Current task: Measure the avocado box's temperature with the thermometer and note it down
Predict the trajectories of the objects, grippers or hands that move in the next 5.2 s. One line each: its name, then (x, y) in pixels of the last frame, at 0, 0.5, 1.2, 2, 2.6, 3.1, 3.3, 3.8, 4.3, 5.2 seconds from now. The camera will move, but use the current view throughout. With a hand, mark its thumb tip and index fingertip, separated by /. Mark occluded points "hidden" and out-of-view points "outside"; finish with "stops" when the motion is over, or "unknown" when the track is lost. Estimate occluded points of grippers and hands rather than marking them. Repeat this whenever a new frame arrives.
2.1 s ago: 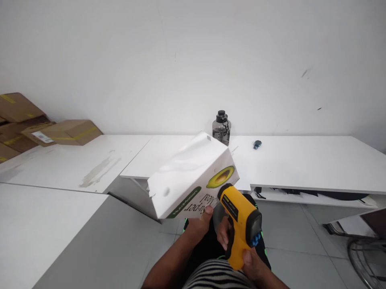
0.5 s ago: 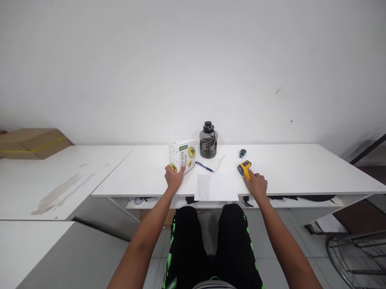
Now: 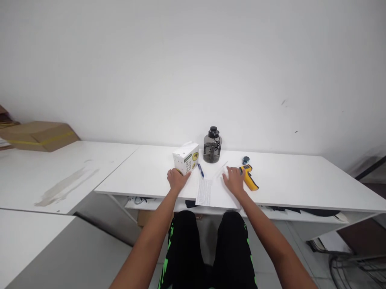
yellow infrared thermometer: (249, 177) (249, 177) (248, 172) (259, 173) (249, 174) stops
blue pen: (201, 170) (223, 176) (253, 183) (260, 189) (249, 185) (220, 177) stops

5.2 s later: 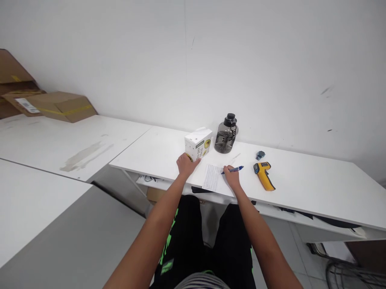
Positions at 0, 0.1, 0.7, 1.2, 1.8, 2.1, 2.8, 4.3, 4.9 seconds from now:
white avocado box: (198, 144) (198, 144) (198, 144) (196, 144) (190, 147) (188, 150) (171, 196) (207, 198) (207, 199)
yellow infrared thermometer: (264, 175) (264, 175) (264, 175) (264, 175) (259, 175) (258, 198) (200, 223) (237, 238) (239, 236)
blue pen: (233, 170) (233, 170) (231, 172) (211, 165) stops
left hand: (200, 159)/(190, 157) (200, 159)/(190, 157) (199, 158)/(189, 154) (198, 158)/(188, 156) (187, 153)/(183, 155) (183, 152)/(178, 153) (152, 219)/(149, 191) (189, 220)/(181, 190) (192, 222)/(183, 193)
right hand: (224, 167)/(228, 174) (224, 167)/(228, 173) (223, 165)/(222, 168) (233, 167)/(231, 159) (255, 174)/(264, 174) (252, 199)/(259, 187) (207, 243)/(206, 214) (239, 264)/(231, 227) (243, 261)/(238, 224)

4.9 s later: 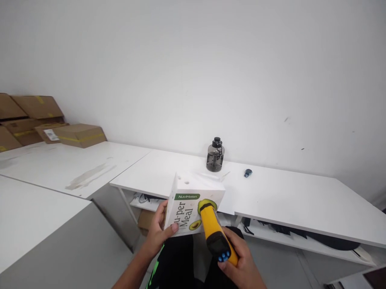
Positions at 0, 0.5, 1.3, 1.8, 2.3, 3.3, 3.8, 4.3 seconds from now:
white avocado box: (192, 206) (184, 208) (182, 217) (182, 221) (181, 217) (182, 173) stops
yellow infrared thermometer: (215, 234) (226, 223) (242, 205) (239, 206) (236, 208) (241, 185) (239, 189) (239, 189)
blue pen: (203, 183) (203, 183) (203, 183) (203, 183) (203, 183) (203, 183) (200, 184) (223, 185)
left hand: (177, 224)/(172, 202) (174, 218)/(171, 211) (173, 225)/(169, 221) (174, 226)/(171, 223) (172, 224)/(169, 221) (184, 185)/(173, 182) stops

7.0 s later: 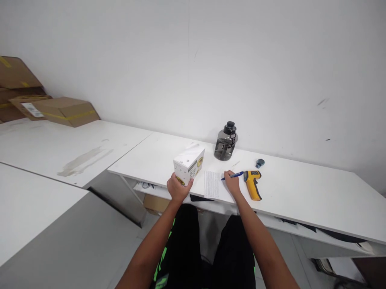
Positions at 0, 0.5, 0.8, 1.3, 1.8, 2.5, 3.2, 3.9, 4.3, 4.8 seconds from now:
yellow infrared thermometer: (252, 183) (252, 183) (252, 183) (252, 183) (255, 175) (252, 177) (245, 175) stops
blue pen: (233, 176) (234, 177) (228, 176) (214, 170) stops
right hand: (225, 172)/(228, 178) (228, 167)/(224, 173) (223, 171)/(224, 169) (222, 173)/(221, 167) (244, 174)/(244, 172) (245, 178)/(255, 175) (242, 178)/(247, 171) stops

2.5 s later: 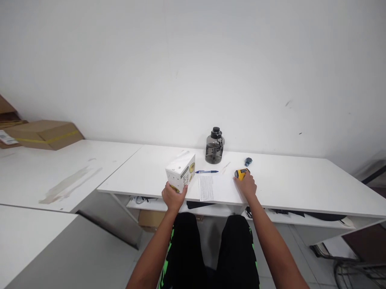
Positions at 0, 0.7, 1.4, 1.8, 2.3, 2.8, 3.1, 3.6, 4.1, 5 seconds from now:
yellow infrared thermometer: (242, 175) (236, 174) (235, 174) (236, 174) (234, 174) (234, 175) stops
right hand: (236, 177)/(245, 173) (233, 177)/(237, 170) (234, 178)/(236, 172) stops

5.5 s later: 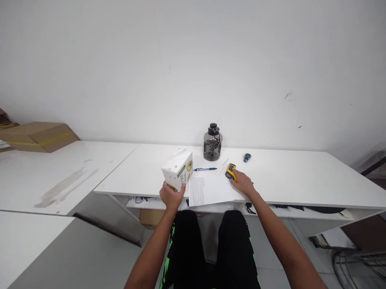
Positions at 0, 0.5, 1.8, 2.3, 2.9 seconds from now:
white avocado box: (177, 169) (177, 169) (189, 198) (190, 205) (187, 207)
yellow infrared thermometer: (232, 173) (231, 173) (227, 209) (226, 225) (226, 234)
left hand: (183, 184)/(167, 180) (183, 184)/(167, 180) (176, 216)/(170, 200) (181, 235)/(164, 208) (177, 241)/(161, 212)
right hand: (232, 179)/(233, 169) (232, 179)/(232, 170) (231, 230)/(223, 214) (231, 244)/(222, 226) (234, 247)/(223, 230)

